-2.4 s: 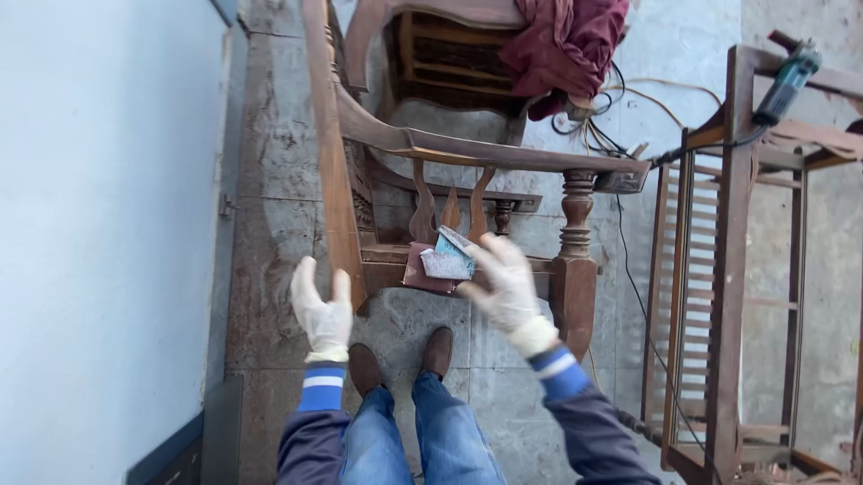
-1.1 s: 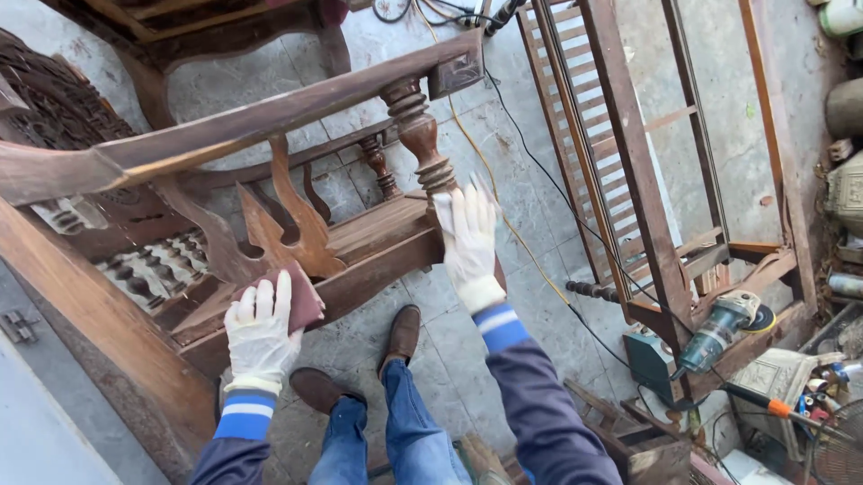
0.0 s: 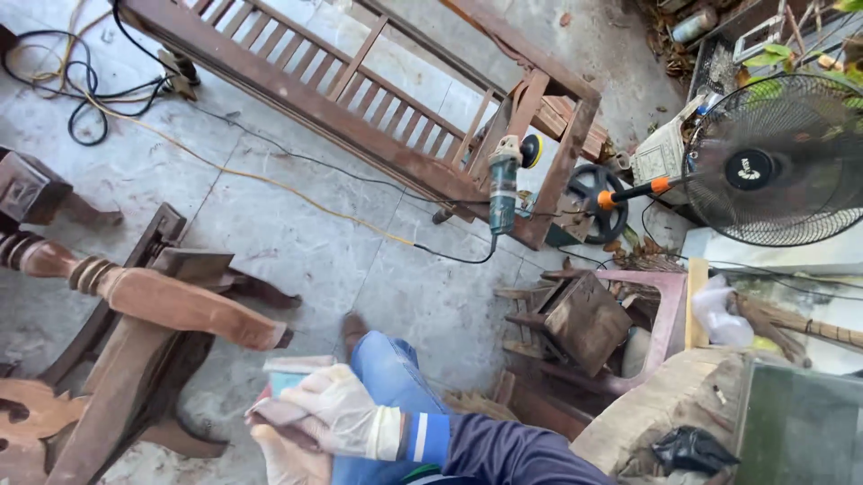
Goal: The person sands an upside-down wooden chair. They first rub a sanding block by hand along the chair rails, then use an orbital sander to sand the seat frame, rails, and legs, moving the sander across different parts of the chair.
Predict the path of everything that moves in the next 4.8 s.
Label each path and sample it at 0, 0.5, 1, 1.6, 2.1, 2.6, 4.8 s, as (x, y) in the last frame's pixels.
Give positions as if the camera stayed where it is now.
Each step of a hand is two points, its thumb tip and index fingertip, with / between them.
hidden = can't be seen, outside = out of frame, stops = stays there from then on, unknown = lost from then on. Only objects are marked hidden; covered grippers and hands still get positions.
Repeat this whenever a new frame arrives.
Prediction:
bunch of sandpaper pieces: (294, 393) (434, 437) (464, 413) (321, 368) (252, 406) hidden hidden
teal sander with yellow disc: (506, 182) (646, 306) (528, 348) (287, 433) (206, 475) (219, 453) (255, 392)
left hand: (275, 421)/(287, 394) (427, 445)/(427, 431) (454, 419)/(461, 404) (295, 422)/(310, 392) (262, 451)/(261, 420) (228, 447)/(235, 424) outside
right hand: (294, 430)/(279, 404) (610, 298)/(636, 299) (600, 366)/(604, 340) outside/(316, 449) outside outside/(223, 455) (277, 473)/(228, 389)

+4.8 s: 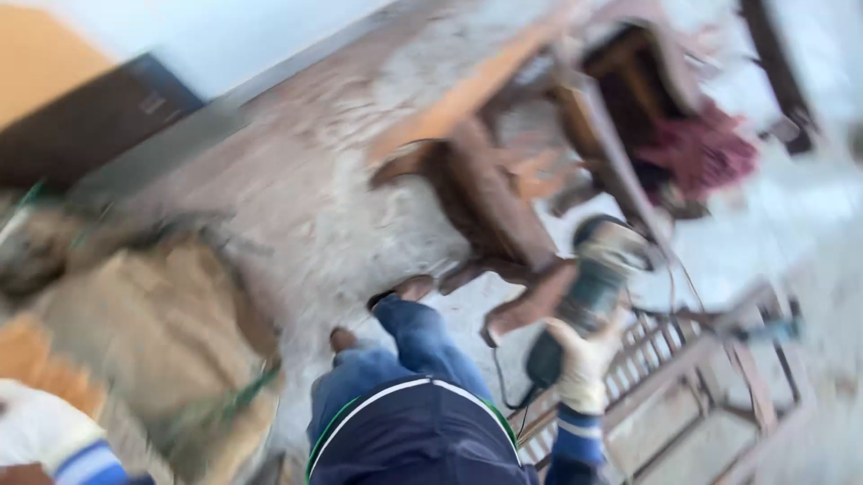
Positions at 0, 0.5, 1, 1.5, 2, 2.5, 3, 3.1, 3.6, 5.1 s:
teal sander with yellow disc: (591, 290) (549, 258) (552, 253) (576, 224) (614, 222) (577, 238) (573, 233) (575, 233) (563, 216) (566, 227)
left hand: (80, 358)/(71, 348) (547, 308)/(552, 286) (541, 286)/(562, 275) (557, 257)/(574, 252) (615, 253)/(619, 236) (570, 277)/(569, 240) (555, 267)/(553, 241) (557, 266)/(557, 239) (545, 249)/(544, 224) (539, 258)/(537, 235)
right hand: (551, 324)/(620, 283) (514, 306)/(573, 271) (564, 300)/(565, 285) (587, 244)/(567, 225) (544, 244)/(579, 255) (523, 261)/(543, 265) (523, 247)/(535, 254) (521, 247)/(533, 256) (510, 233)/(526, 242) (512, 234)/(524, 239)

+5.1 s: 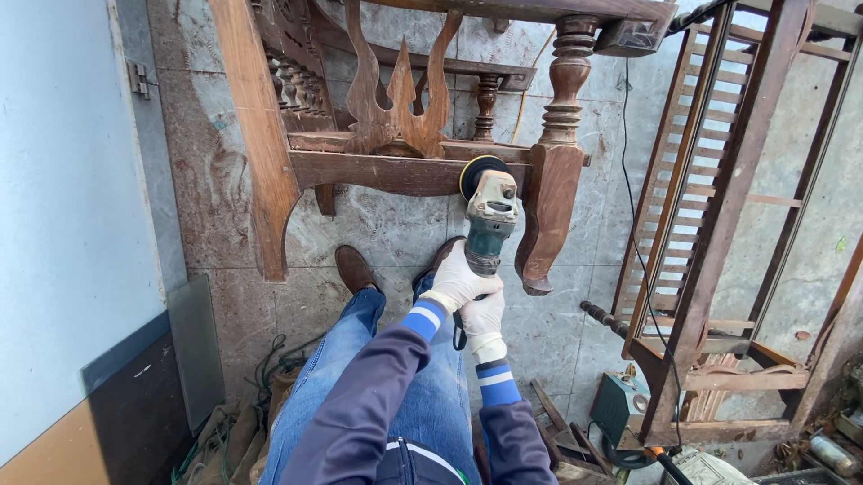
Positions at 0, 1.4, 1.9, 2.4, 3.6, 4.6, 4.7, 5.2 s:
teal sander with yellow disc: (489, 216) (517, 214) (455, 210) (351, 194) (317, 196) (455, 211) (441, 211) (403, 205)
left hand: (498, 281)/(474, 250) (529, 281)/(505, 247) (481, 273)/(453, 245) (390, 253)/(368, 229) (358, 252)/(343, 229) (472, 277)/(449, 248) (462, 273)/(437, 244) (436, 267)/(411, 238)
right hand: (454, 283)/(468, 266) (481, 284)/(501, 264) (439, 284)/(458, 261) (353, 271)/(378, 242) (325, 271)/(348, 242) (431, 287)/(452, 265) (421, 285)/(443, 263) (397, 282)/(421, 256)

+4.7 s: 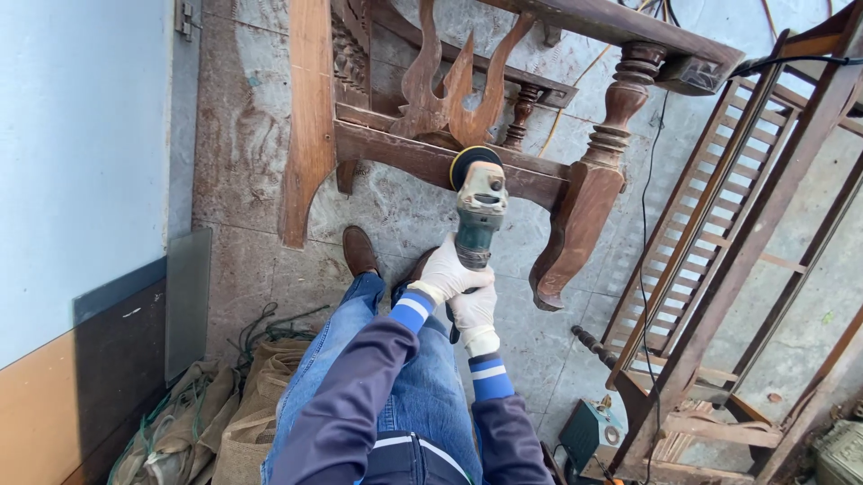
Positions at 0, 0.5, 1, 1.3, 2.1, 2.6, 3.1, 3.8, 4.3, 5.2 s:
teal sander with yellow disc: (479, 209) (443, 195) (475, 203) (429, 187) (370, 170) (371, 166) (382, 174) (365, 181) (371, 177) (351, 169)
left hand: (491, 273)/(467, 240) (468, 263)/(444, 230) (490, 271)/(465, 241) (450, 254)/(430, 232) (387, 237)/(373, 215) (381, 236)/(368, 212) (385, 243)/(371, 217) (373, 248)/(355, 224) (373, 246)/(357, 221) (362, 234)/(351, 212)
right hand: (444, 279)/(468, 260) (422, 271)/(449, 249) (441, 272)/(460, 252) (408, 262)/(432, 243) (350, 246)/(380, 227) (342, 242)/(368, 222) (342, 248)/(370, 229) (333, 256)/(361, 235) (333, 253)/(360, 232) (327, 247)/(354, 226)

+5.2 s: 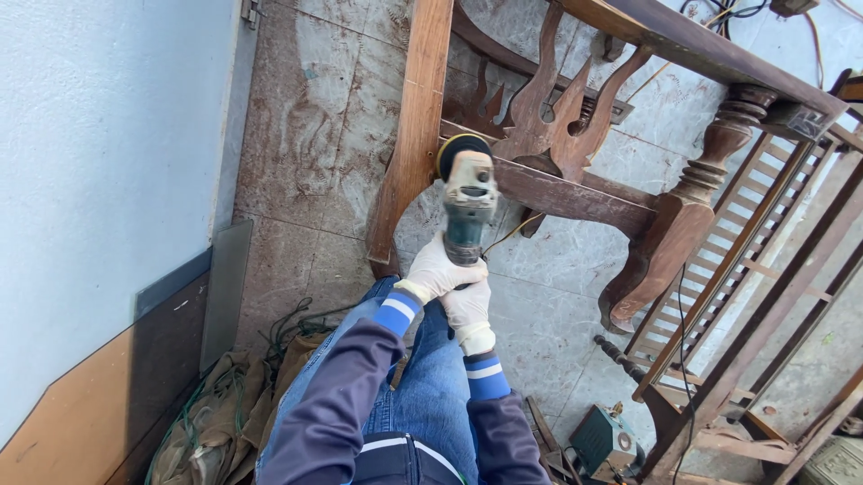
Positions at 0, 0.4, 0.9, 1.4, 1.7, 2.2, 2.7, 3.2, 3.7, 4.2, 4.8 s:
teal sander with yellow disc: (468, 199) (475, 187) (475, 188) (511, 209) (501, 207) (607, 243) (535, 221) (628, 253) (585, 245) (549, 242) (612, 247)
left hand: (485, 270)/(461, 241) (483, 262)/(464, 236) (480, 263)/(460, 234) (505, 282)/(484, 253) (523, 276)/(501, 254) (601, 308)/(572, 275) (569, 286)/(549, 262) (630, 320)/(599, 279) (602, 313)/(570, 285) (570, 313)/(541, 283) (622, 314)/(590, 270)
right hand: (435, 275)/(460, 254) (431, 265)/(454, 244) (426, 265)/(453, 243) (451, 275)/(477, 256) (472, 277)/(499, 257) (544, 295)/(562, 281) (528, 295)/(548, 268) (566, 309)/(587, 291) (538, 308)/(558, 290) (518, 311)/(540, 290) (559, 307)/(580, 290)

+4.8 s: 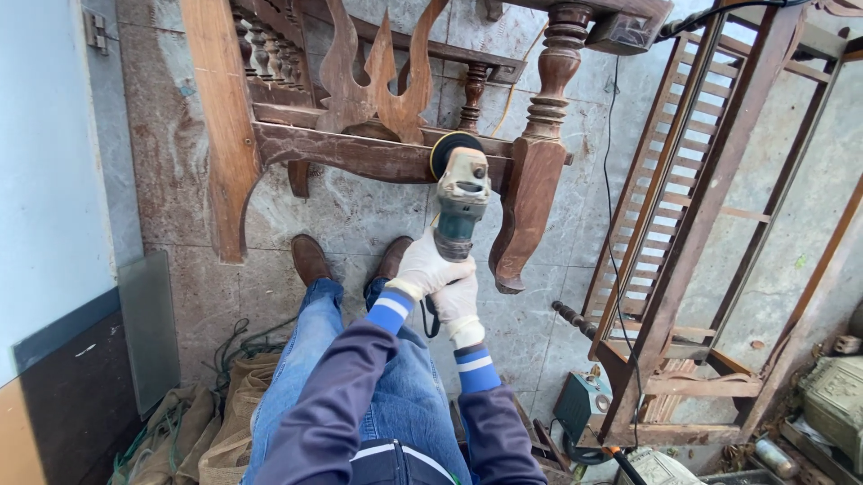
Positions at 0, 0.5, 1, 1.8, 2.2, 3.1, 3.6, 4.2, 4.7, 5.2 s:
teal sander with yellow disc: (461, 197) (506, 202) (465, 212) (505, 206) (416, 183) (432, 186) (359, 194) (396, 214) (435, 215) (418, 200)
left hand: (472, 263)/(445, 226) (510, 269)/(483, 239) (484, 277)/(458, 257) (519, 270)/(489, 247) (449, 245)/(422, 228) (438, 252)/(415, 229) (388, 258)/(370, 239) (406, 276)/(392, 253) (437, 281)/(414, 255) (430, 265)/(407, 240)
right hand: (423, 270)/(447, 250) (461, 272)/(481, 251) (434, 287)/(454, 266) (470, 280)/(488, 261) (404, 260)/(427, 238) (391, 260)/(416, 238) (348, 272)/(380, 248) (375, 288)/(400, 268) (403, 287)/(423, 269) (390, 275)/(411, 255)

